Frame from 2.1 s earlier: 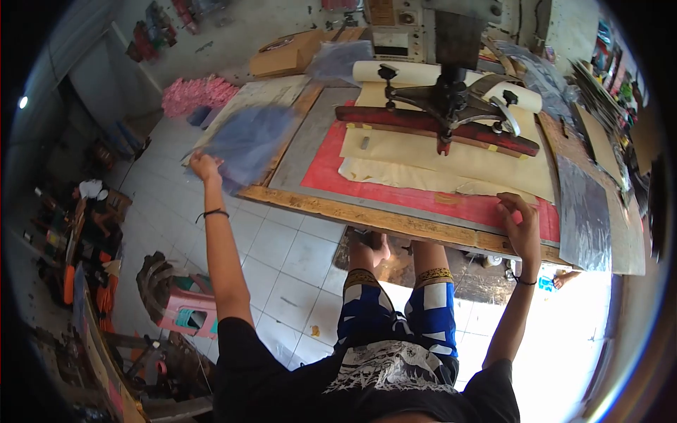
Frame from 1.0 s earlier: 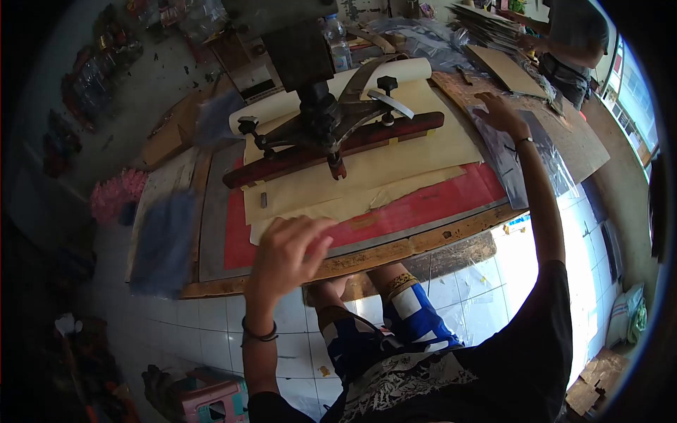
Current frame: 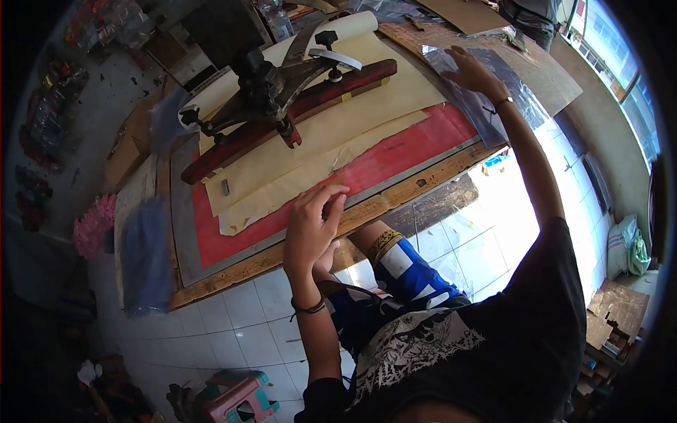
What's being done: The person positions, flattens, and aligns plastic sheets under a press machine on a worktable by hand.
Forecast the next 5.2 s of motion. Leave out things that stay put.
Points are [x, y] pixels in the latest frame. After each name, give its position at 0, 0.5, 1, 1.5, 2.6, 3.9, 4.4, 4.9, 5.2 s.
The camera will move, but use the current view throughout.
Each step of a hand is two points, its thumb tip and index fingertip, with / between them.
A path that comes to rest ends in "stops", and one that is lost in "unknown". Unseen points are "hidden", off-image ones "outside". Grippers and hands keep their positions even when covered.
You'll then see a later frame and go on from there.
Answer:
clear plastic sheet: [492, 95] [491, 95] [484, 93] [491, 96] [492, 96] [486, 95] [493, 88] stops
left hand: [342, 198]/[343, 191] [342, 197]/[344, 191] [343, 198]/[345, 192] [345, 199]/[347, 193] [482, 158]/[477, 140] [481, 161]/[484, 134] [486, 163]/[485, 135] [458, 84]/[443, 67] [460, 86]/[435, 64]
right hand: [444, 72]/[446, 54] [490, 140]/[490, 122] [489, 139]/[490, 122] [491, 139]/[491, 124] [488, 136]/[492, 125] [436, 58]/[424, 46] [434, 56]/[428, 47] [434, 58]/[430, 54] [433, 57]/[430, 54]

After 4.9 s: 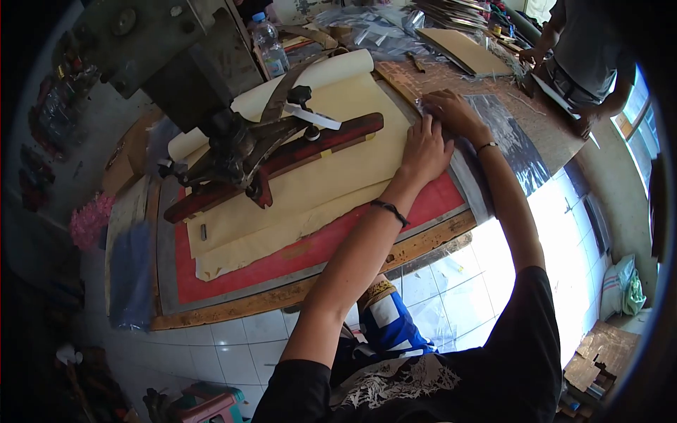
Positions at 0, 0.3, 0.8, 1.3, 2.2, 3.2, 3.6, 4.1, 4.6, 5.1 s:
right hand: [430, 109]/[425, 103] [429, 107]/[426, 102] [433, 112]/[427, 106] [426, 107]/[418, 98] [429, 104]/[428, 100] [430, 107]/[426, 102] [432, 107]/[430, 103] [425, 100]/[425, 95] [425, 102]/[423, 97] [457, 122]/[454, 121]

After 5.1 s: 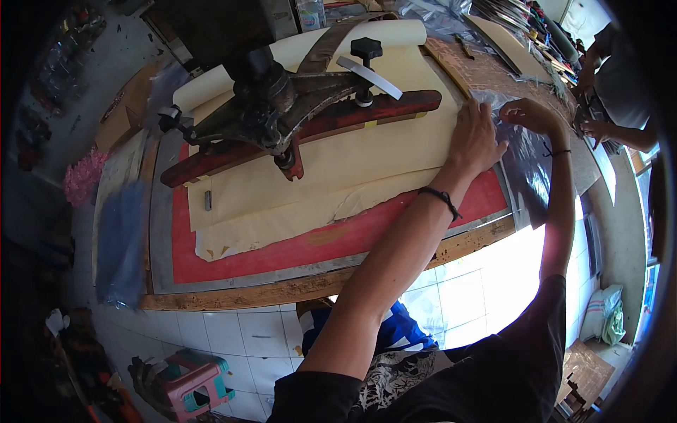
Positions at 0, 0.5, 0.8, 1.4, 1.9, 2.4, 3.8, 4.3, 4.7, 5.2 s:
clear plastic sheet: [532, 164] [555, 198] [579, 339] [422, 356] [300, 233] [309, 208] [344, 194] [307, 207] [304, 199] [299, 199]
left hand: [505, 142]/[481, 107] [507, 142]/[486, 109] [507, 145]/[493, 112] [387, 319]/[402, 310] [248, 240]/[225, 222] [296, 212]/[276, 175] [306, 208]/[275, 171] [287, 209]/[259, 177] [272, 202]/[243, 173] [253, 202]/[227, 175]
right hand: [504, 120]/[500, 117] [586, 222]/[584, 215] unknown

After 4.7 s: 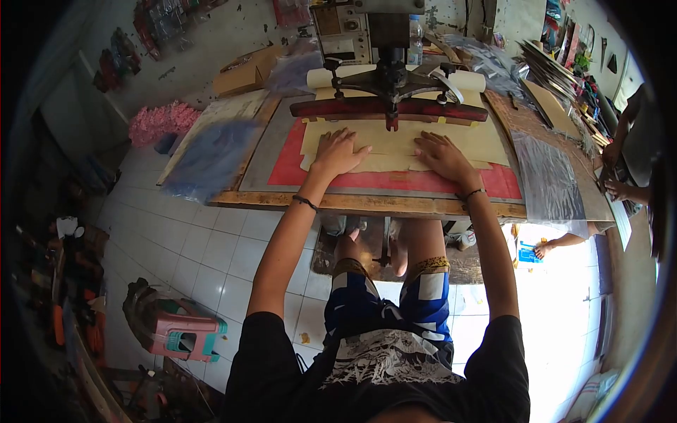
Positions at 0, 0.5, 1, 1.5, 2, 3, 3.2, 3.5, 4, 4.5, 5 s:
left hand: [369, 148]/[352, 130] [355, 145]/[339, 127] [353, 144]/[334, 124] [348, 139]/[333, 123] [342, 141]/[329, 125] [329, 139]/[331, 126] [329, 139]/[331, 125] [329, 143]/[328, 128] [341, 146]/[330, 127] [339, 141]/[334, 124] [321, 158]/[321, 141]
right hand: [418, 153]/[417, 140] [416, 150]/[419, 137] [418, 143]/[419, 132] [422, 142]/[423, 132] [423, 142]/[424, 133] [425, 146]/[427, 135] [425, 146]/[426, 134] [426, 145]/[428, 133] [426, 146]/[427, 134] [428, 145]/[428, 134] [451, 168]/[450, 156]

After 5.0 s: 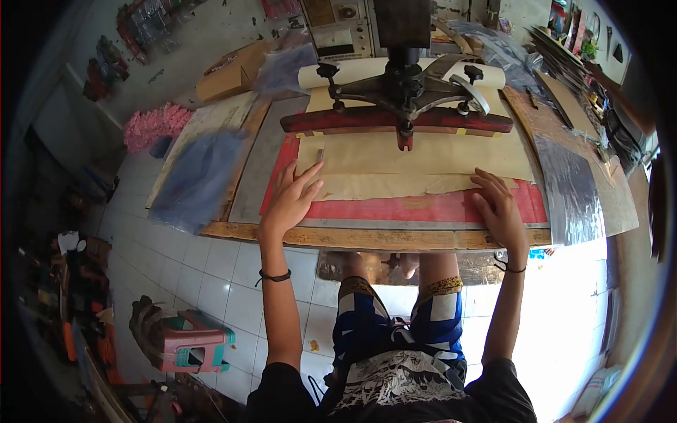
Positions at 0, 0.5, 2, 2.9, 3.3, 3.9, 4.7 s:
left hand: [320, 182]/[319, 161] [319, 183]/[320, 169] [315, 187]/[316, 176] stops
right hand: [475, 195]/[474, 178] [476, 195]/[474, 183] [482, 197]/[481, 188] [482, 197]/[481, 187] [482, 195]/[479, 186] [402, 410]/[438, 397] [470, 422]/outside

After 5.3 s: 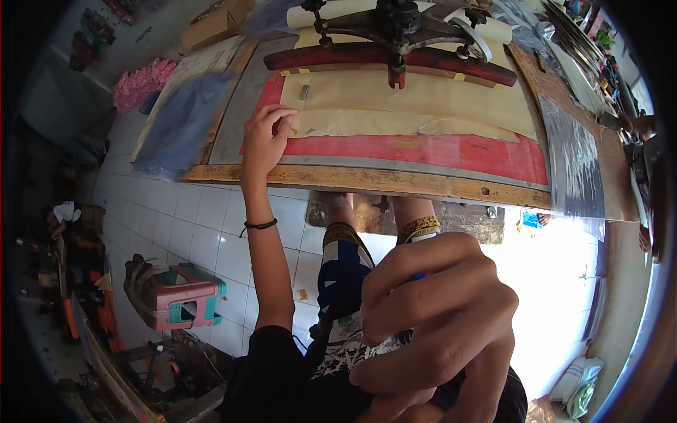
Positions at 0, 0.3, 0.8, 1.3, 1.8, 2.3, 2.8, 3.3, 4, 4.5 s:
clear plastic sheet: [386, 113] [386, 113] [386, 113] [386, 117] [391, 138] [393, 161] [404, 166] [405, 162] [391, 121] [391, 118]
left hand: [289, 119]/[293, 112] [288, 120]/[292, 112] [291, 123]/[292, 112] [346, 132]/[338, 110] [354, 131]/[348, 128] [387, 149]/[376, 132] [412, 148]/[410, 138] [390, 133]/[382, 132] [351, 105]/[343, 88] [395, 130]/[384, 94]
right hand: outside [393, 250]/[381, 227] [425, 171]/[420, 138] [443, 134]/[444, 113] [449, 147]/[447, 120] [443, 151]/[440, 136] [438, 152]/[438, 141] [454, 136]/[455, 132] [453, 100]/[453, 99] [408, 130]/[414, 100]

